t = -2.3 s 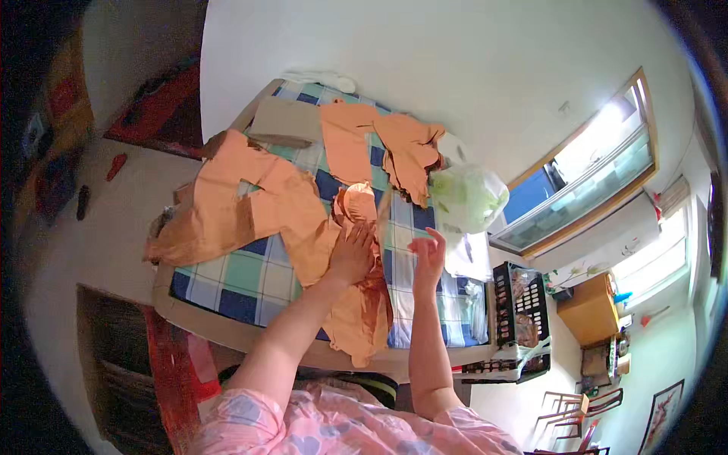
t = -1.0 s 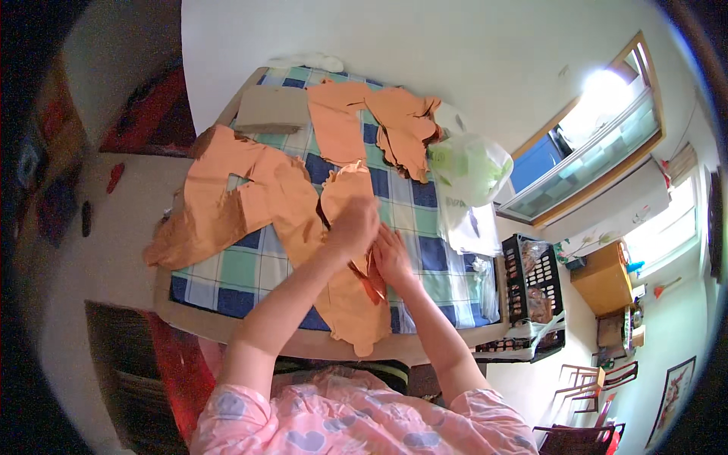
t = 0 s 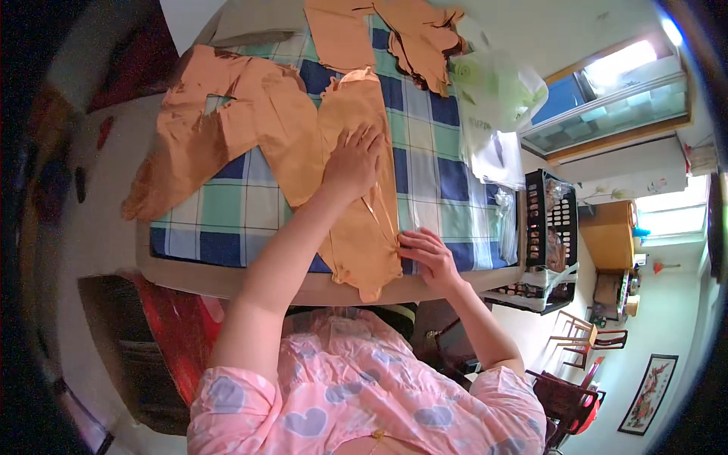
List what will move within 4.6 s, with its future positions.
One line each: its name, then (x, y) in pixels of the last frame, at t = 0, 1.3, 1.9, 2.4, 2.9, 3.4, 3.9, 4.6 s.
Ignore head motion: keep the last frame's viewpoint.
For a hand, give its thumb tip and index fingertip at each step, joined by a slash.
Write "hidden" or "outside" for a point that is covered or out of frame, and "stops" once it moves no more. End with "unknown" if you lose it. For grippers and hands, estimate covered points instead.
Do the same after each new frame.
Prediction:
rose-gold foil letter balloon: (355, 196) (341, 183) (341, 186) (341, 184) (339, 181) (341, 183) (338, 176) (340, 186)
left hand: (377, 159)/(380, 135) (335, 102)/(324, 95) (355, 118)/(357, 101) (365, 106)/(349, 102) (340, 95)/(332, 76) (354, 121)/(357, 103) (309, 146)/(310, 128) (327, 184)/(327, 159)
right hand: (421, 259)/(400, 249) (353, 155)/(354, 134) (350, 157)/(356, 136) (355, 153)/(358, 134) (354, 155)/(355, 135) (357, 153)/(359, 133) (355, 153)/(358, 141) (363, 158)/(360, 135)

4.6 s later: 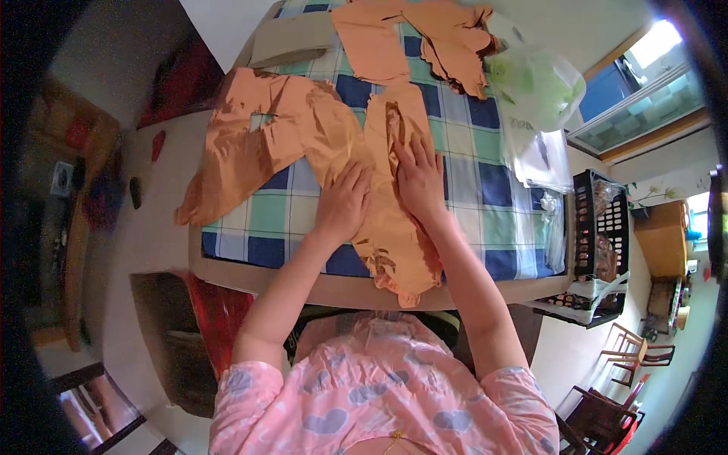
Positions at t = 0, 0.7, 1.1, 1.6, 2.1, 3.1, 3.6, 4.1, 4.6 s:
rose-gold foil letter balloon: (381, 193) (378, 198) (383, 197) (389, 195) (394, 196) (390, 197) (394, 193) (402, 181) (411, 192)
left hand: (367, 191)/(366, 167) (364, 240)/(367, 224) (371, 246)/(379, 229) (379, 249)/(383, 232) (367, 200)/(368, 182) (352, 187)/(343, 168) (345, 151)/(339, 147) (377, 150)/(372, 132) (404, 160)/(400, 137)
right hand: (402, 165)/(398, 143) (400, 160)/(396, 139) (404, 163)/(399, 143) (409, 161)/(402, 141) (409, 162)/(402, 142) (413, 162)/(405, 143) (410, 160)/(404, 142) (413, 166)/(409, 143) (417, 167)/(415, 148)

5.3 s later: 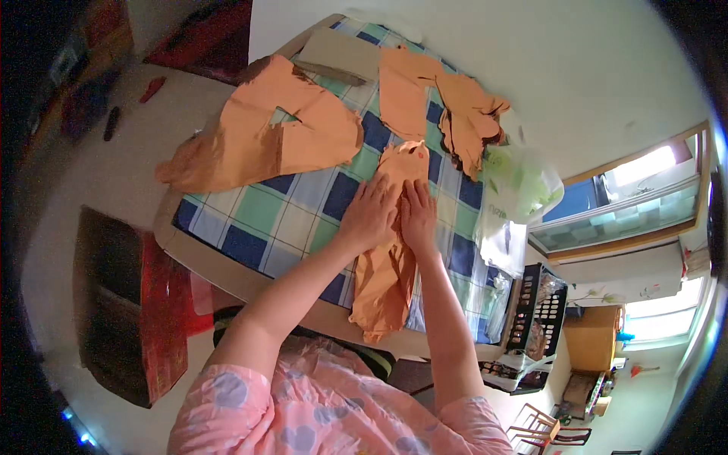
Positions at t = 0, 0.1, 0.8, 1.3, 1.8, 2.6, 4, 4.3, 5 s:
rose-gold foil letter balloon: (392, 239) (390, 239) (391, 240) (395, 236) (397, 229) (402, 232) (382, 216) (384, 229) (385, 273)
gray-brown cardboard sheet: (340, 53) (340, 53) hidden hidden hidden hidden (338, 54) (340, 54) (391, 227)
left hand: (393, 211)/(393, 186) (384, 209)/(385, 185) (348, 299)/(357, 264) (373, 230)/(379, 211) (399, 182)/(403, 163) (389, 217)/(397, 193) (386, 266)/(389, 249) (388, 267)/(396, 243) (371, 255)/(377, 241)
right hand: (403, 201)/(408, 184) (403, 198)/(407, 181) (404, 196)/(409, 178) (404, 197)/(409, 180) (404, 199)/(410, 181) (403, 198)/(409, 181) (357, 84)/(358, 78) (371, 88)/(369, 85) (425, 265)/(422, 253)

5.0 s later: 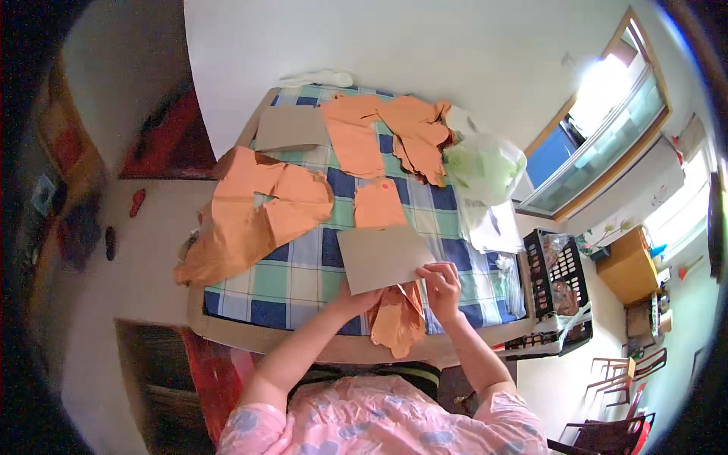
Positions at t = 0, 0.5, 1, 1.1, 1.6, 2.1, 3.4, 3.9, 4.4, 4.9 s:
rose-gold foil letter balloon: (392, 296) (399, 232) (399, 232) (399, 232) (392, 233) (400, 228) (396, 282) (397, 280) (405, 287) (401, 290)
gray-brown cardboard sheet: (384, 257) (395, 267) (391, 279) (391, 283) (393, 285) (390, 283) (385, 283) (385, 283) (385, 283) (390, 287)
left hand: (381, 287)/(382, 273) (367, 280)/(370, 262) (382, 295)/(383, 273) (381, 300)/(383, 277) (380, 301)/(381, 278) (380, 301)/(383, 275) (370, 266)/(366, 246) (385, 281)/(380, 256) (397, 273)/(401, 255) (397, 276)/(404, 258)
right hand: (427, 277)/(419, 269) (425, 293)/(418, 277) (411, 289)/(410, 268) (412, 292)/(411, 271) (405, 220)/(413, 215) (415, 240)/(417, 233) (382, 268)/(374, 249) (409, 279)/(402, 260) (419, 292)/(410, 274) (434, 328)/(429, 316)

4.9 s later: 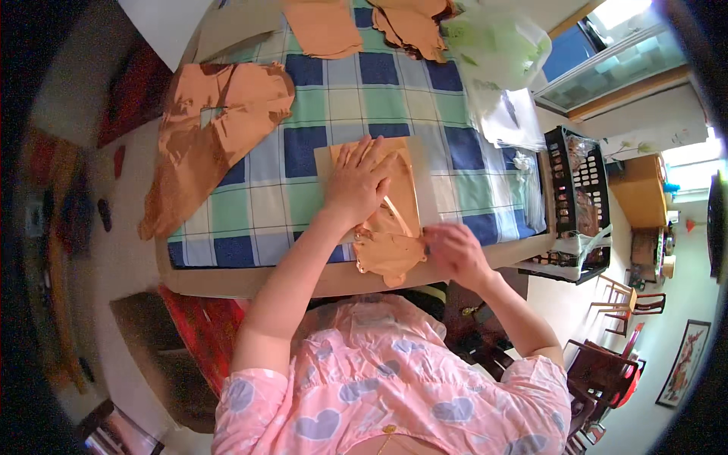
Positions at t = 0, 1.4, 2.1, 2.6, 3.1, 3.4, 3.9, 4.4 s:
rose-gold foil letter balloon: (383, 208) hidden (364, 145) (355, 142) (358, 147) stops
gray-brown cardboard sheet: (379, 190) (406, 277) (384, 221) (383, 222) (385, 244) stops
right hand: (437, 243)/(430, 229) (461, 257)/(469, 258) (379, 205)/(375, 176) (386, 200)/(379, 173) (380, 188)/(370, 169) (375, 187)/(366, 168) stops

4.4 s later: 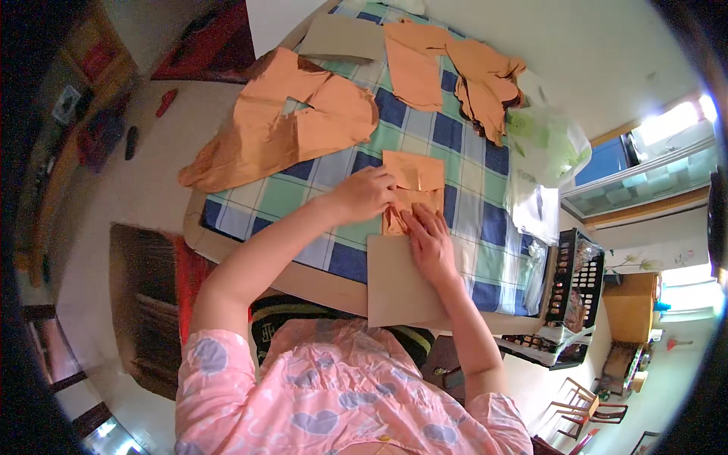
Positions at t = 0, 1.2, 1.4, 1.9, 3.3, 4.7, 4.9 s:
left hand: (386, 208)/(390, 201) (379, 230)/(393, 214) (379, 227)/(389, 210) (378, 219)/(386, 206) (393, 208)/(413, 192) (377, 219)/(389, 210) (376, 217)/(390, 207)

